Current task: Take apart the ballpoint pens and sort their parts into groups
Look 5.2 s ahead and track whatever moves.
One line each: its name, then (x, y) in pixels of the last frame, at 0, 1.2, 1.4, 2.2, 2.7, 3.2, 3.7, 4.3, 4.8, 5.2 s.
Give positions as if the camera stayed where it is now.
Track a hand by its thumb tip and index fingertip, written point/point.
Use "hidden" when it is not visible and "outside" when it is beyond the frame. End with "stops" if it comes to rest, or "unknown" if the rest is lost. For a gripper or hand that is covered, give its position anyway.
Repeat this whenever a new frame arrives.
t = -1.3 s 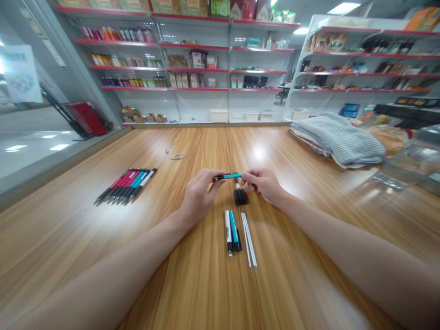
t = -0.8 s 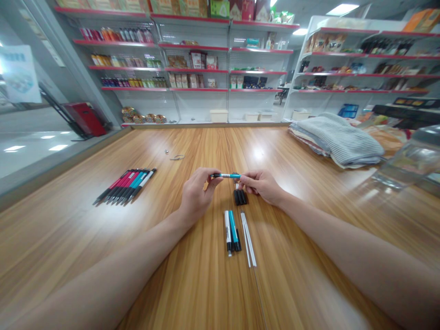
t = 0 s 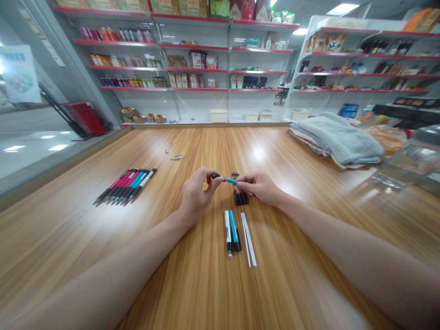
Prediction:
teal pen barrel with black grip: (226, 179) (218, 175) (218, 175) (218, 175) (218, 175) (219, 175) (218, 175) (226, 177) (231, 177) (232, 177)
left hand: (221, 179)/(218, 178) (214, 173)/(213, 174) (214, 173)/(213, 174) (215, 174)/(214, 174) (214, 174)/(213, 174) (215, 174)/(214, 174) (215, 174)/(214, 174) (220, 178)/(220, 175) (226, 182)/(225, 182) (224, 181)/(224, 186)
right hand: (238, 185)/(236, 189) (244, 181)/(243, 183) (250, 181)/(246, 182) (250, 185)/(245, 187) (248, 186)/(245, 187) (246, 185)/(245, 187) (245, 184)/(245, 185) (243, 183)/(239, 174) (245, 172)/(244, 177) (246, 171)/(246, 180)

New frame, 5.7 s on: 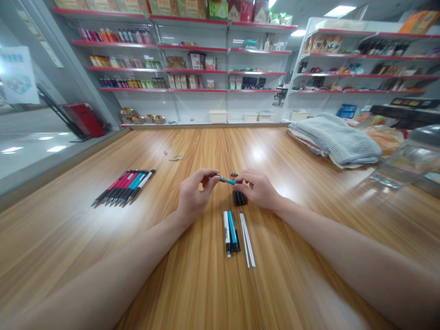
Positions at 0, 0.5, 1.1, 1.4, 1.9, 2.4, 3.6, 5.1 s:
teal pen barrel with black grip: (227, 181) (226, 177) (234, 181) (234, 182) (233, 183) (231, 185) (211, 213) (215, 229)
left hand: (219, 180)/(218, 174) (218, 178)/(213, 174) (228, 189)/(227, 188) (230, 195)/(228, 193) (228, 193)/(232, 186) (230, 193)/(229, 184) (217, 195)/(218, 198) (212, 212)/(221, 211)
right hand: (235, 186)/(234, 185) (238, 182)/(238, 184) (241, 178)/(242, 177) (240, 179)/(239, 177) (238, 181)/(239, 178) (233, 189)/(232, 183) (243, 178)/(238, 180) (241, 181)/(237, 183)

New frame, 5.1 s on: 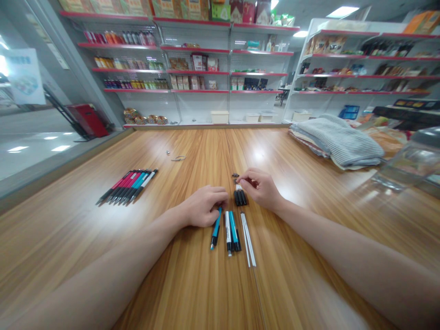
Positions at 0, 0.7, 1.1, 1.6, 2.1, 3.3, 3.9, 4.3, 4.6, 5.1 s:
left hand: (213, 212)/(222, 210) (215, 216)/(222, 212) (215, 214)/(220, 211) (215, 215)/(218, 212) (214, 215)/(217, 213) (218, 222)/(225, 208) (219, 232)/(227, 208) (220, 232)/(227, 209) (219, 207)/(222, 199) (181, 176)/(164, 170)
right hand: (243, 182)/(238, 184) (243, 182)/(238, 185) (243, 194)/(239, 190) (236, 222)/(245, 220) (236, 215)/(246, 215) (238, 235)/(246, 217) (237, 239)/(246, 218) (235, 236)/(245, 218) (236, 203)/(248, 205) (244, 182)/(255, 191)

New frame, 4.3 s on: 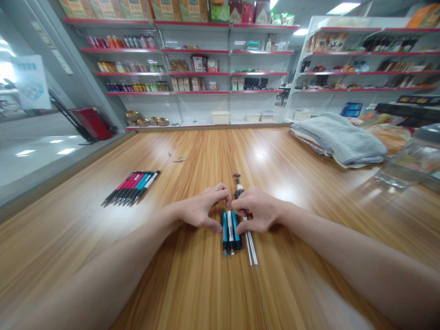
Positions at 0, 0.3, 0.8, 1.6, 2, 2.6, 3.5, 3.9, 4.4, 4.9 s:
white pen with black grip: (148, 185) (148, 185) (148, 185) (164, 187) (168, 187) (214, 188) (230, 177) stops
left hand: (222, 231)/(229, 209) (221, 207)/(224, 199) (183, 177)/(166, 171) (177, 181)/(178, 175) (180, 179)/(181, 172) (228, 195)/(233, 189) (215, 181)/(214, 181) (216, 183)/(212, 188) (216, 186)/(211, 194) (214, 181)/(211, 189)
right hand: (237, 235)/(247, 217) (238, 202)/(249, 204) (245, 182)/(256, 191) (243, 183)/(253, 192) (243, 183)/(251, 192) (234, 191)/(241, 195) (251, 171)/(253, 183) stops

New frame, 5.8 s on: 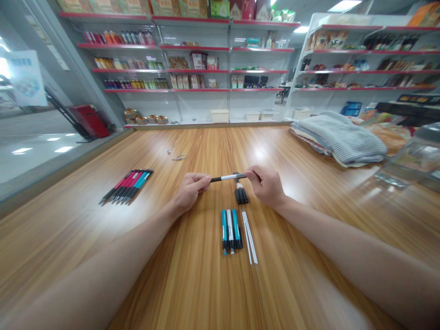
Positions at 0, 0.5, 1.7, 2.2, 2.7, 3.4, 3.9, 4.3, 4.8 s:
white pen with black grip: (226, 178) (226, 176) (220, 169) (212, 183) (212, 187) (215, 185) (214, 187) stops
small dark pen tip cone: hidden hidden (203, 160) hidden hidden (238, 184) hidden hidden hidden
left hand: (210, 178)/(200, 191) (208, 174)/(195, 191) (199, 157)/(212, 159) (229, 191)/(238, 181) (229, 191)/(234, 185) (228, 188)/(226, 187) (230, 189)/(223, 192) (230, 190)/(229, 188) (233, 194)/(233, 186)
right hand: (248, 173)/(247, 178) (249, 172)/(248, 177) (239, 182)/(235, 180) (234, 190)/(239, 193) (237, 186)/(244, 193) (240, 181)/(243, 190) (238, 183)/(245, 193) (238, 186)/(245, 194) (237, 187)/(244, 195)

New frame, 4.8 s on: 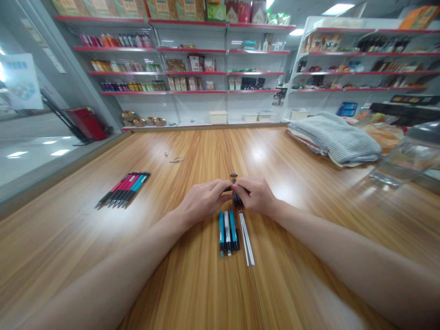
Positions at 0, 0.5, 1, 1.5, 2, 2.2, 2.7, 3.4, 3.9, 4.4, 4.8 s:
white pen with black grip: (211, 192) (209, 192) (209, 192) (207, 193) (207, 193) (207, 193) (203, 194) stops
small dark pen tip cone: hidden hidden (233, 186) (232, 187) (239, 180) (242, 177) (248, 171) (243, 179) (241, 170) (241, 172) (239, 173)
left hand: (231, 196)/(230, 187) (227, 195)/(228, 186) (225, 192)/(228, 188) (226, 194)/(227, 190) (227, 195)/(227, 190) (226, 197)/(226, 193) (226, 193)/(221, 193) stops
right hand: (234, 189)/(241, 196) (234, 188)/(233, 190) (235, 188)/(234, 189) (234, 189)/(233, 191) (233, 190)/(234, 192) (232, 192)/(232, 193) (247, 172)/(248, 177) (243, 179)/(248, 182) (241, 169)/(245, 172) (246, 170)/(244, 172) (246, 172)/(241, 172)

